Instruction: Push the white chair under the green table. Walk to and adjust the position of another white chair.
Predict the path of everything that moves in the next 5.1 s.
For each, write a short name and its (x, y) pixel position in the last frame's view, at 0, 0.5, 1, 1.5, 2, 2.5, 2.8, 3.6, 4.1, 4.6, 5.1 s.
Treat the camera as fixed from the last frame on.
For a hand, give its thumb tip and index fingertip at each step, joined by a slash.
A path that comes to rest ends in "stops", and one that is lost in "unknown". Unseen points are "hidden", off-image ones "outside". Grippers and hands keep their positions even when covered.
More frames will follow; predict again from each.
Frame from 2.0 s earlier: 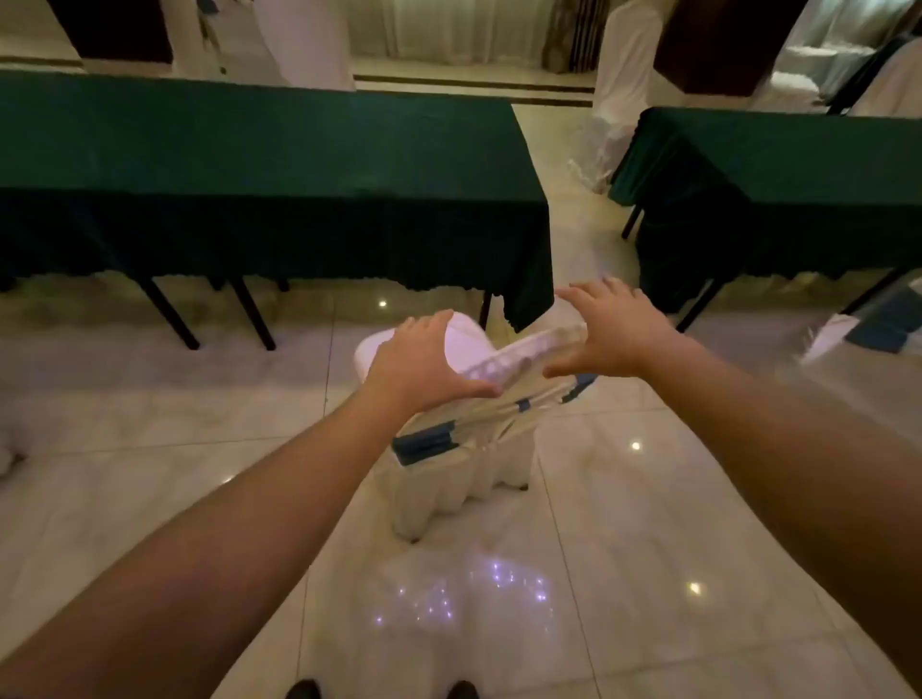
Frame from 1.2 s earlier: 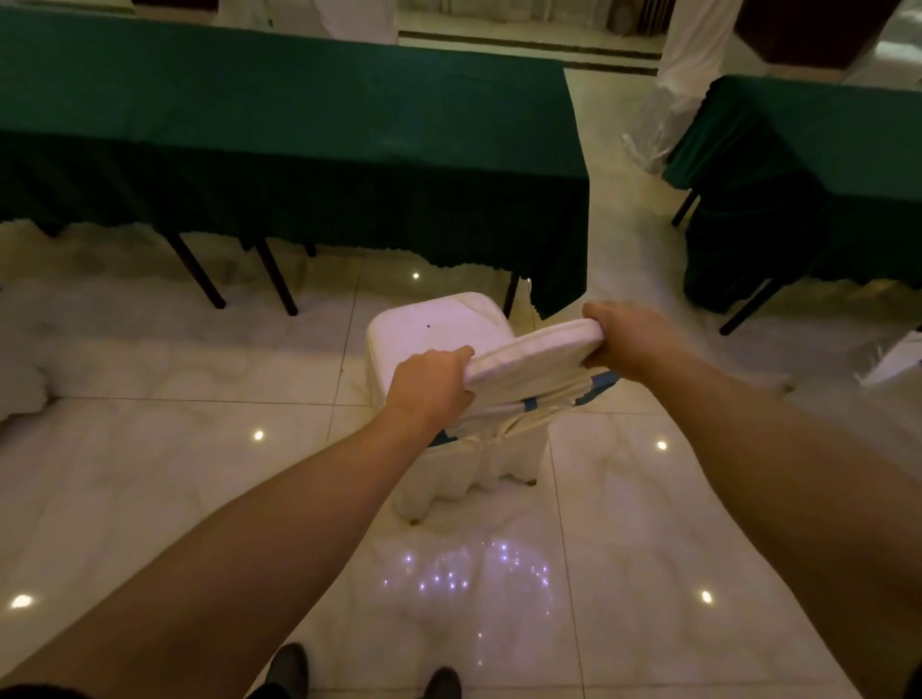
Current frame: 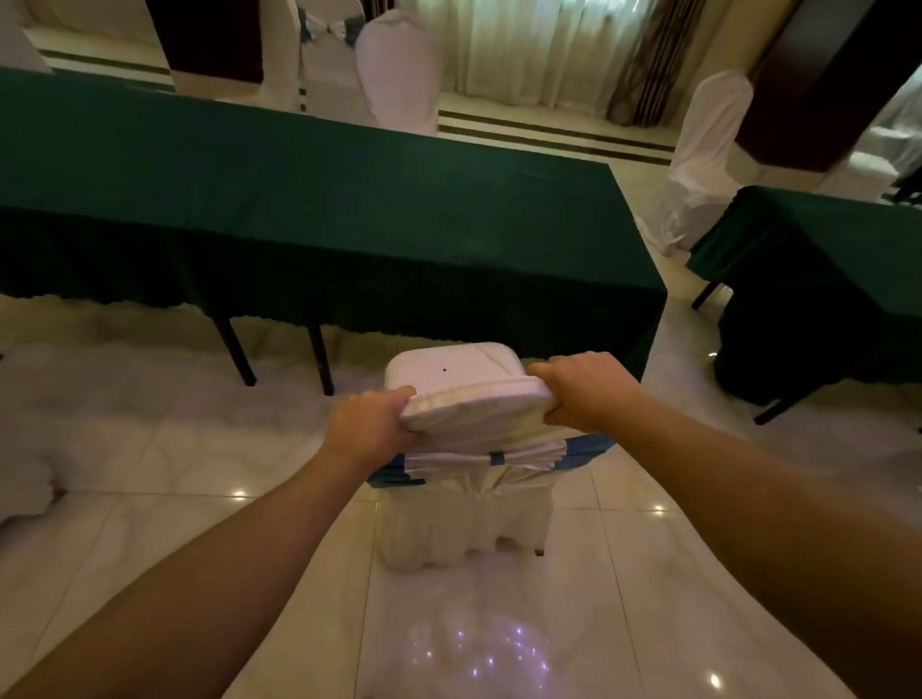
white covered chair with blue sash: (475, 461) (443, 394) (457, 339) (445, 314) (447, 318) (447, 326) (345, 343) stops
left hand: (431, 431)/(412, 408) (398, 358)/(381, 343) (416, 291)/(404, 276) (409, 261)/(395, 247) (415, 258)/(405, 245) (419, 260)/(408, 249) (434, 254)/(412, 210) (98, 247)/outside outside unknown
right hand: (535, 412)/(528, 378) (493, 343)/(486, 319) (499, 280)/(493, 265) (490, 257)/(489, 243) (495, 261)/(496, 247) (497, 268)/(499, 250) (468, 244)/(479, 205) (154, 230)/(123, 157) outside outside outside

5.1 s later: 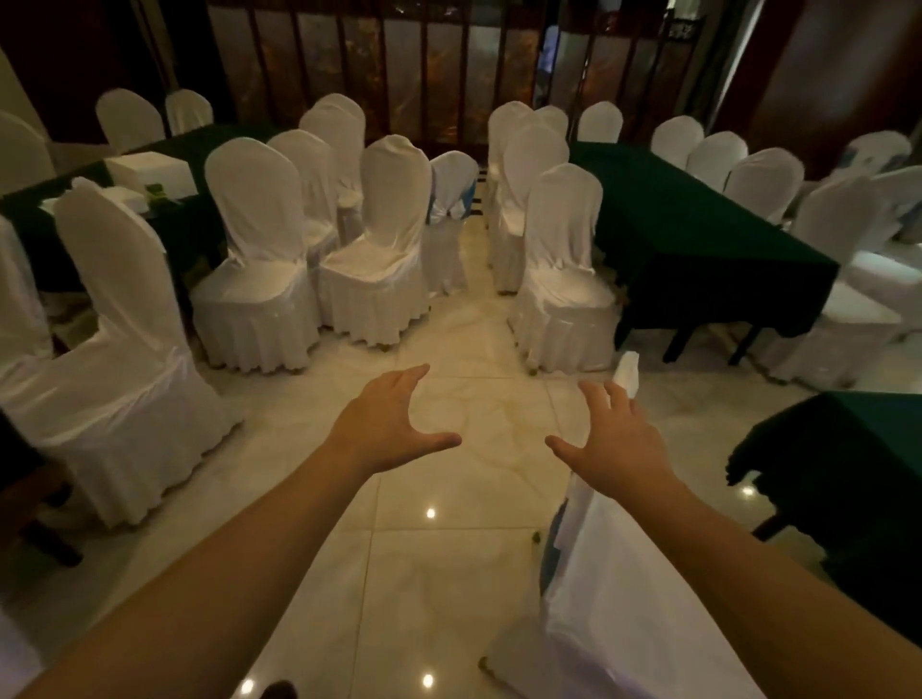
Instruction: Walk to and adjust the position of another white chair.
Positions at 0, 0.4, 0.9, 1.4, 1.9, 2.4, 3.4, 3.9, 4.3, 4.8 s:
white covered chair with blue sash: (619, 576) (619, 576) (619, 576) (619, 576) (602, 570) (600, 576) (664, 639) (760, 686) outside outside
left hand: (463, 439)/(425, 363) (466, 341)/(474, 293) (583, 363)/(630, 325) (600, 370)/(665, 361) (607, 394)/(645, 395) (622, 391)/(642, 391) (712, 446)/(741, 438) (828, 485)/(859, 473) (906, 518)/outside outside
right hand: (544, 436)/(582, 379) (551, 391)/(609, 360) (595, 395)/(678, 403) (586, 400)/(659, 430) (583, 446)/(613, 460) (587, 473)/(613, 487) (735, 575)/(799, 599) (913, 651)/outside outside outside

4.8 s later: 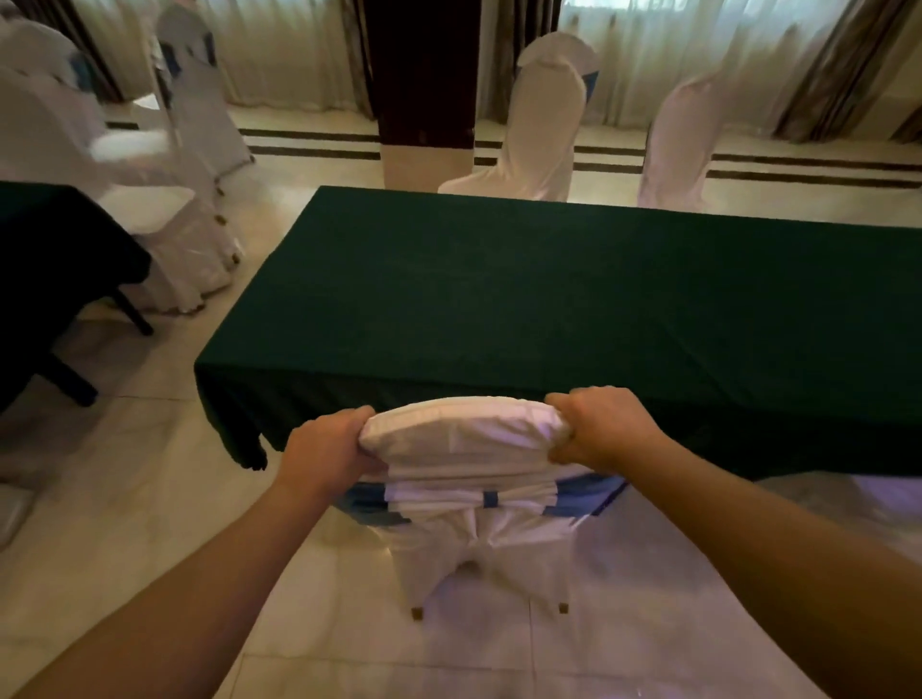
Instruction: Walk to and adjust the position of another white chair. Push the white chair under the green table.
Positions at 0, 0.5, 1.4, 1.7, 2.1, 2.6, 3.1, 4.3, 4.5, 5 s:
white covered chair with blue sash: (478, 504) (489, 457) (489, 455) (491, 457) (491, 455) (484, 468) stops
left hand: (389, 465)/(363, 443) (410, 405)/(392, 387) (441, 391)/(423, 373) (440, 398)/(426, 377) (448, 413)/(437, 370) (388, 397)/(350, 330) (29, 330)/outside (105, 93)/(101, 71) (144, 78)/(146, 59) (243, 51)/(252, 38)
right hand: (550, 452)/(557, 423) (553, 391)/(559, 367) (565, 405)/(583, 382) (571, 412)/(585, 384) (563, 417)/(582, 382) (451, 382)/(453, 316) (127, 320)/(140, 252) (141, 111)/(160, 80) (172, 96)/(192, 70) (259, 66)/(282, 50)

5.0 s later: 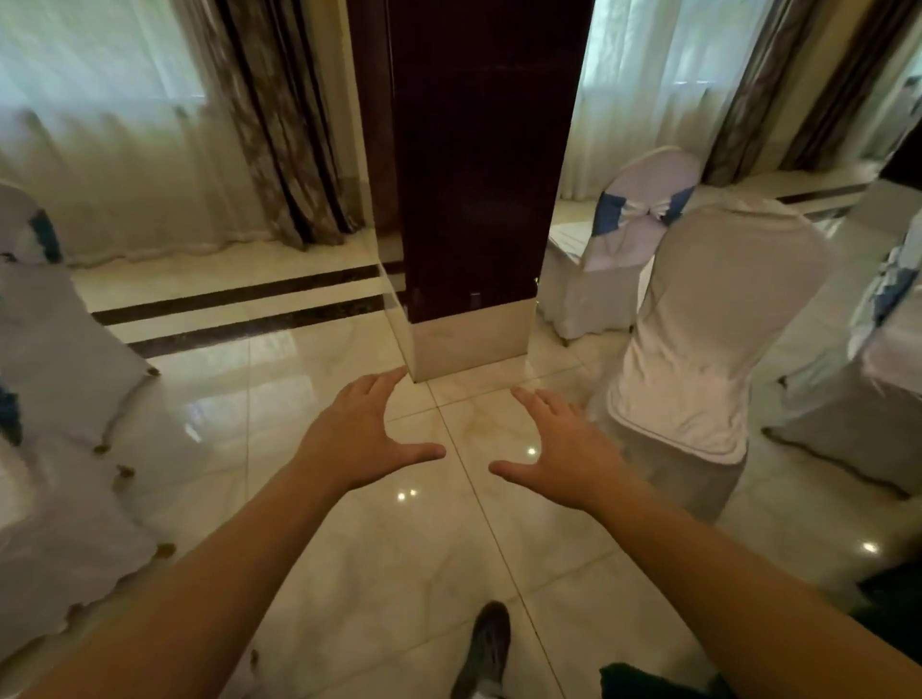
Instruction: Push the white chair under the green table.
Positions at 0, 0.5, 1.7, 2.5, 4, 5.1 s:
white covered chair with blue sash: (699, 360) (699, 360) (699, 360) (697, 339) (743, 373) (809, 436)
left hand: (450, 450)/(404, 364) (501, 272)/(474, 233) (669, 169)/(684, 153) (774, 208)/(806, 218) (826, 257)/(849, 258) (890, 327)/(917, 324)
right hand: (491, 465)/(517, 383) (518, 286)/(540, 255) (683, 187)/(724, 184) (770, 203)/(790, 233) (788, 258)/(820, 246) (871, 334)/(901, 328)

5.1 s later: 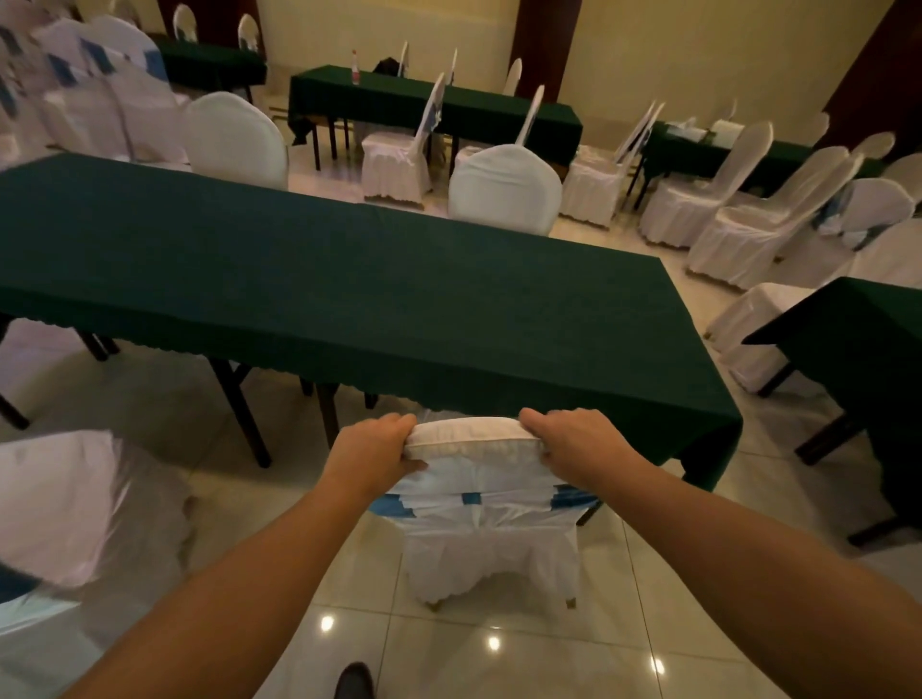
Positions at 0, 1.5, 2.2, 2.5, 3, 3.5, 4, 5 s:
white covered chair with blue sash: (483, 507) (492, 430) (497, 435) (481, 465) stops
white covered chair with blue sash: (72, 555) (72, 555) (72, 555) (72, 555) (72, 555) (72, 555) (72, 555) outside
left hand: (426, 465)/(409, 442) (485, 370)/(479, 350) (493, 387)/(487, 358) (488, 387)/(477, 333) (299, 402)/(238, 343) outside outside outside
right hand: (534, 454)/(519, 429) (568, 390)/(563, 367) (578, 398)/(575, 375) (549, 392)/(553, 347) (362, 382)/(347, 313) outside outside outside

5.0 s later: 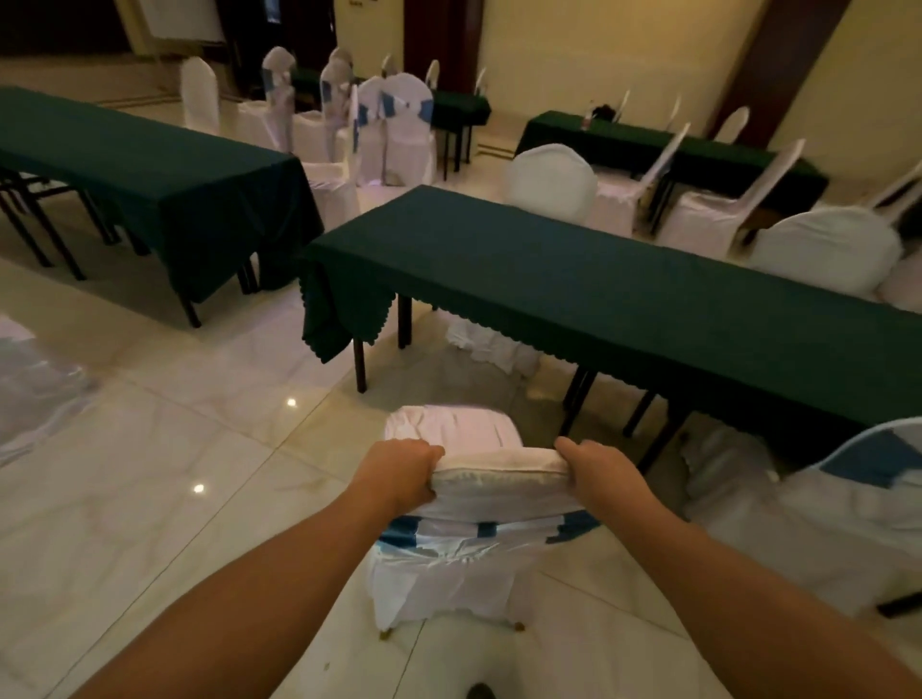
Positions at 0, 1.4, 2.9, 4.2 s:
white covered chair with blue sash: (468, 526) (437, 387) (442, 348) (443, 350)
left hand: (434, 486)/(431, 468) (389, 293)/(399, 262) (403, 238)/(410, 216) (398, 256)/(402, 241)
right hand: (563, 477)/(558, 451) (474, 299)/(475, 274) (470, 256)/(472, 233) (476, 278)/(477, 267)

